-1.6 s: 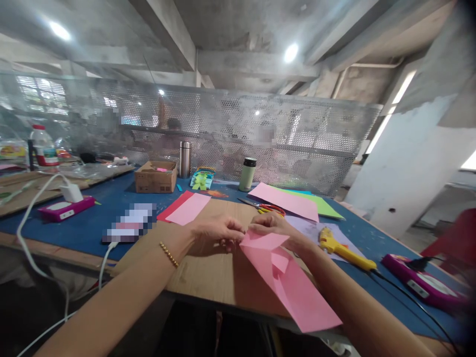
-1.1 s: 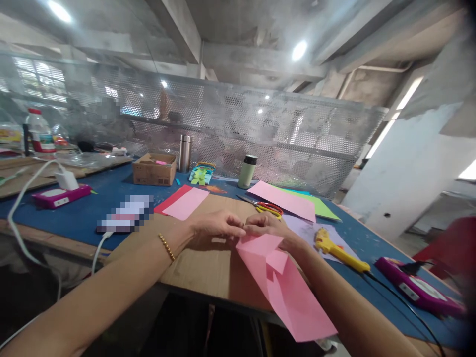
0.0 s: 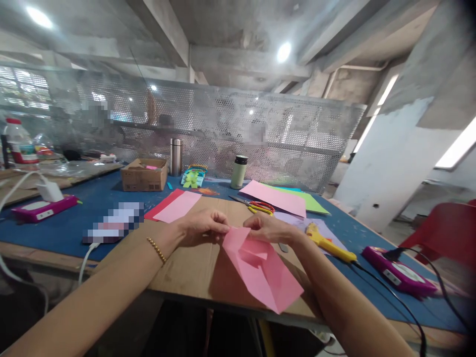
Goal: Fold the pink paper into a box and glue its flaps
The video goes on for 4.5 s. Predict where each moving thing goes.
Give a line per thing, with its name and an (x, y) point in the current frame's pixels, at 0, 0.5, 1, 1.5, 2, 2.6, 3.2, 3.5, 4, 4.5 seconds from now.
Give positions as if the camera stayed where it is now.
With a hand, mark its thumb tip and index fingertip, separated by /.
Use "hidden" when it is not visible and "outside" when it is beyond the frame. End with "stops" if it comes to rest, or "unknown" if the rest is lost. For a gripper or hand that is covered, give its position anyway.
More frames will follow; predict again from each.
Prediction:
folded pink paper box: (262, 268) (261, 261) (255, 256) (255, 266) (237, 283) (225, 283) (235, 277) (237, 280) (237, 294) (231, 255)
left hand: (233, 232)/(227, 235) (234, 230)/(228, 233) (231, 225)/(225, 228) (232, 227)/(225, 230) (243, 236)/(222, 238) (238, 247)/(219, 240) (232, 250)/(214, 240) (227, 250)/(214, 247) (231, 255)/(217, 250) (228, 225)/(219, 230)
right hand: (244, 236)/(258, 237) (242, 233)/(257, 237) (247, 239)/(262, 239) (251, 241)/(263, 240) (243, 252)/(258, 246) (240, 259)/(256, 252) (242, 260)/(257, 253) (242, 260)/(254, 254) (241, 261)/(255, 252) (242, 213)/(253, 229)

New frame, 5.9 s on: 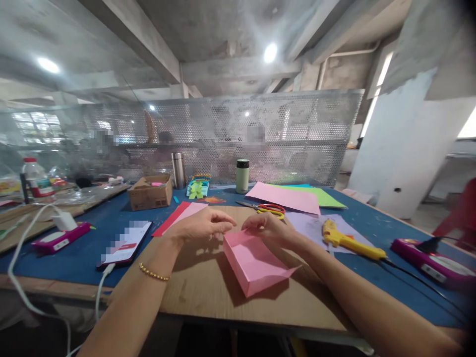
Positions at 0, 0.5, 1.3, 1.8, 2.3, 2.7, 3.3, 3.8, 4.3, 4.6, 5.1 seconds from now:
folded pink paper box: (254, 262) (254, 276) (252, 285) (253, 284) (252, 285) (255, 284) (255, 283) (253, 263) (254, 259) (258, 266) (256, 270)
left hand: (236, 228)/(238, 226) (246, 239)/(245, 226) (254, 253)/(240, 254) (250, 264)/(238, 257) (245, 266)/(234, 255) (239, 265)/(236, 255) (239, 267)/(236, 258) (258, 245)/(252, 253) (255, 237)/(250, 246) (256, 244)/(249, 252) (253, 241)/(237, 246)
right hand: (247, 232)/(244, 236) (266, 206)/(263, 211) (272, 264)/(264, 260) (268, 264)/(258, 261) (270, 266)/(256, 270) (262, 266)/(257, 264) (259, 266)/(260, 265) (258, 239)/(256, 236) (251, 233)/(252, 232) (251, 221)/(257, 232) (249, 232)/(254, 235)

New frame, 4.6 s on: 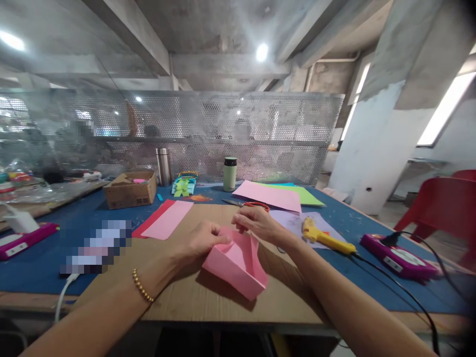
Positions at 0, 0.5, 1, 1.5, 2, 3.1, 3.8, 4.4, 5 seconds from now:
folded pink paper box: (237, 264) (234, 268) (236, 268) (233, 269) (234, 269) (233, 271) (232, 276) (235, 278) (236, 281)
left hand: (236, 242)/(229, 250) (233, 239)/(217, 245) (228, 241)/(218, 246) (226, 240)/(215, 241) (227, 239)/(216, 241) (225, 236)/(217, 242) (225, 239)/(216, 243) (229, 238)/(223, 245) (231, 240)/(222, 246)
right hand: (233, 219)/(238, 230) (230, 230)/(235, 233) (231, 231)/(233, 233) (233, 229)/(229, 234) (233, 230)/(228, 236) (234, 224)/(233, 231) (238, 236)/(239, 239) (234, 226)/(242, 239) (235, 237)/(241, 243)

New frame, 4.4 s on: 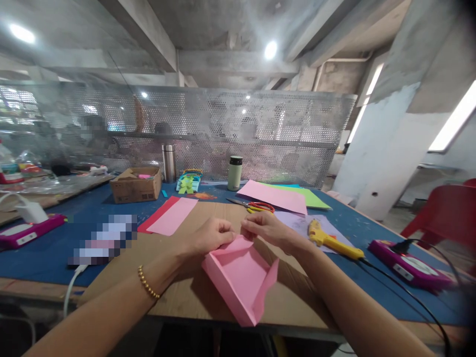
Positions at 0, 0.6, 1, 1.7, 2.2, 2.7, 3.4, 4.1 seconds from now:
folded pink paper box: (241, 279) (242, 282) (244, 281) (231, 223) (245, 235) (244, 233) (247, 244) (245, 251)
left hand: (235, 238)/(229, 245) (238, 239)/(228, 245) (242, 235)/(232, 240) (215, 205)/(216, 208) (227, 222)/(224, 222) (220, 226)/(220, 222) (231, 229)/(227, 229) (240, 218)/(243, 226)
right hand: (241, 226)/(248, 239) (241, 237)/(248, 243) (245, 237)/(249, 241) (256, 210)/(252, 216) (250, 211)/(251, 222) unknown

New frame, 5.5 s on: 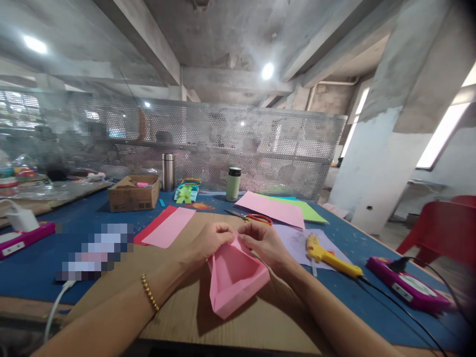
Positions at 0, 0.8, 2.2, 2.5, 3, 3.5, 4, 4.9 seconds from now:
right hand: (239, 236)/(238, 236) (239, 238)/(236, 238) (241, 239)/(235, 245) (240, 239)/(235, 241) (241, 238)/(241, 246) stops

